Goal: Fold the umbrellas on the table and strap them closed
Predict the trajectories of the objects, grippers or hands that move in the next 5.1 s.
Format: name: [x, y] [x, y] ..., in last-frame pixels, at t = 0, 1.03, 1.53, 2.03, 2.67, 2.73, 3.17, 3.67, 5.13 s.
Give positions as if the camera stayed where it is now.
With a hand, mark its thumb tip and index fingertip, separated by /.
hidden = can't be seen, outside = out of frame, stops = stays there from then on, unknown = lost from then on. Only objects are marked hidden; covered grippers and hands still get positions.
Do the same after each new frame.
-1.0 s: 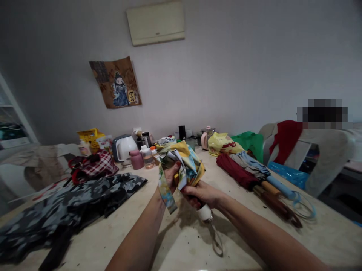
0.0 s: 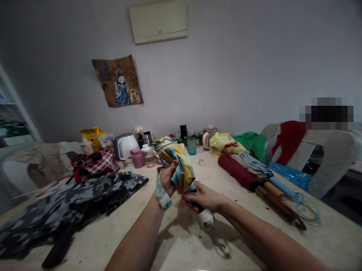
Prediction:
yellow and blue patterned folding umbrella: [180, 169] [188, 182] [181, 178] [187, 181] [187, 170] [189, 172] [193, 173] stops
left hand: [178, 161]/[177, 160] [185, 184]/[194, 179] [181, 179]/[189, 175] [185, 184]/[195, 184] [197, 185]/[195, 173] [199, 187]/[197, 176] [202, 188]/[200, 176] [202, 182]/[201, 171] [203, 184]/[199, 173]
right hand: [182, 199]/[188, 197] [195, 169]/[192, 156] [197, 168]/[200, 168] [204, 160]/[190, 157] [179, 156]/[181, 134] [182, 157]/[184, 136] [191, 152]/[194, 138] [195, 171]/[201, 163] [190, 167]/[190, 159]

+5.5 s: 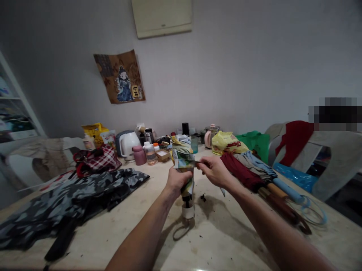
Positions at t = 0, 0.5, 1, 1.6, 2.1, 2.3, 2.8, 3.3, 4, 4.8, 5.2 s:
yellow and blue patterned folding umbrella: [185, 169] [187, 170] [189, 173] [193, 174] [191, 173] [188, 168] [191, 171] [192, 177] [185, 173] [184, 174] [188, 174]
left hand: [193, 174]/[190, 168] [195, 174]/[194, 170] [190, 176]/[196, 172] [199, 176]/[199, 173] unknown
right hand: [195, 164]/[200, 167] [199, 160]/[202, 169] [197, 164]/[203, 170] [195, 164]/[202, 170] [194, 163]/[199, 170] [199, 160]/[201, 166] [199, 161]/[203, 166] [195, 165]/[199, 171] [195, 163]/[198, 169] [190, 166]/[196, 174] [193, 164]/[198, 169]

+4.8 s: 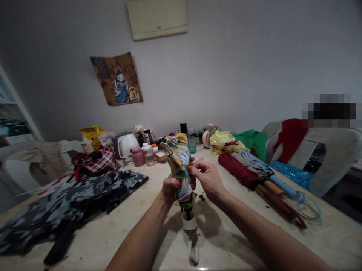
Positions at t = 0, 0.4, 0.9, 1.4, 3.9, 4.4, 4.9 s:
yellow and blue patterned folding umbrella: [182, 174] [186, 173] [212, 155] [243, 157] [264, 168] stops
gray camouflage folding umbrella: [76, 204] [76, 204] [76, 204] [76, 204] [171, 133] [159, 132] [154, 130]
left hand: [179, 185]/[192, 171] [187, 173]/[190, 169] [196, 173]/[192, 168] [201, 184]/[202, 176] unknown
right hand: [188, 166]/[193, 174] [191, 164]/[196, 168] [210, 163]/[210, 158] [245, 163]/[251, 163] [203, 192]/[194, 182] [192, 171]/[193, 175] [164, 185]/[171, 184]

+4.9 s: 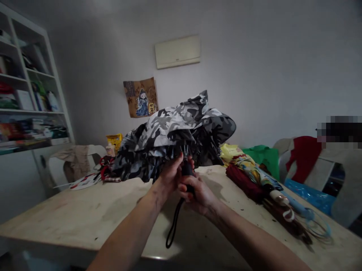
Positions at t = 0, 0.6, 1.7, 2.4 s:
gray camouflage folding umbrella: [173, 139] [177, 103] [176, 16] [221, 105]
left hand: [182, 152]/[188, 159] [180, 128]/[182, 133] [183, 67]/[185, 74] [184, 136]/[193, 138]
right hand: [181, 179]/[185, 181] [180, 169]/[184, 170] [179, 104]/[188, 105] [201, 149]/[206, 148]

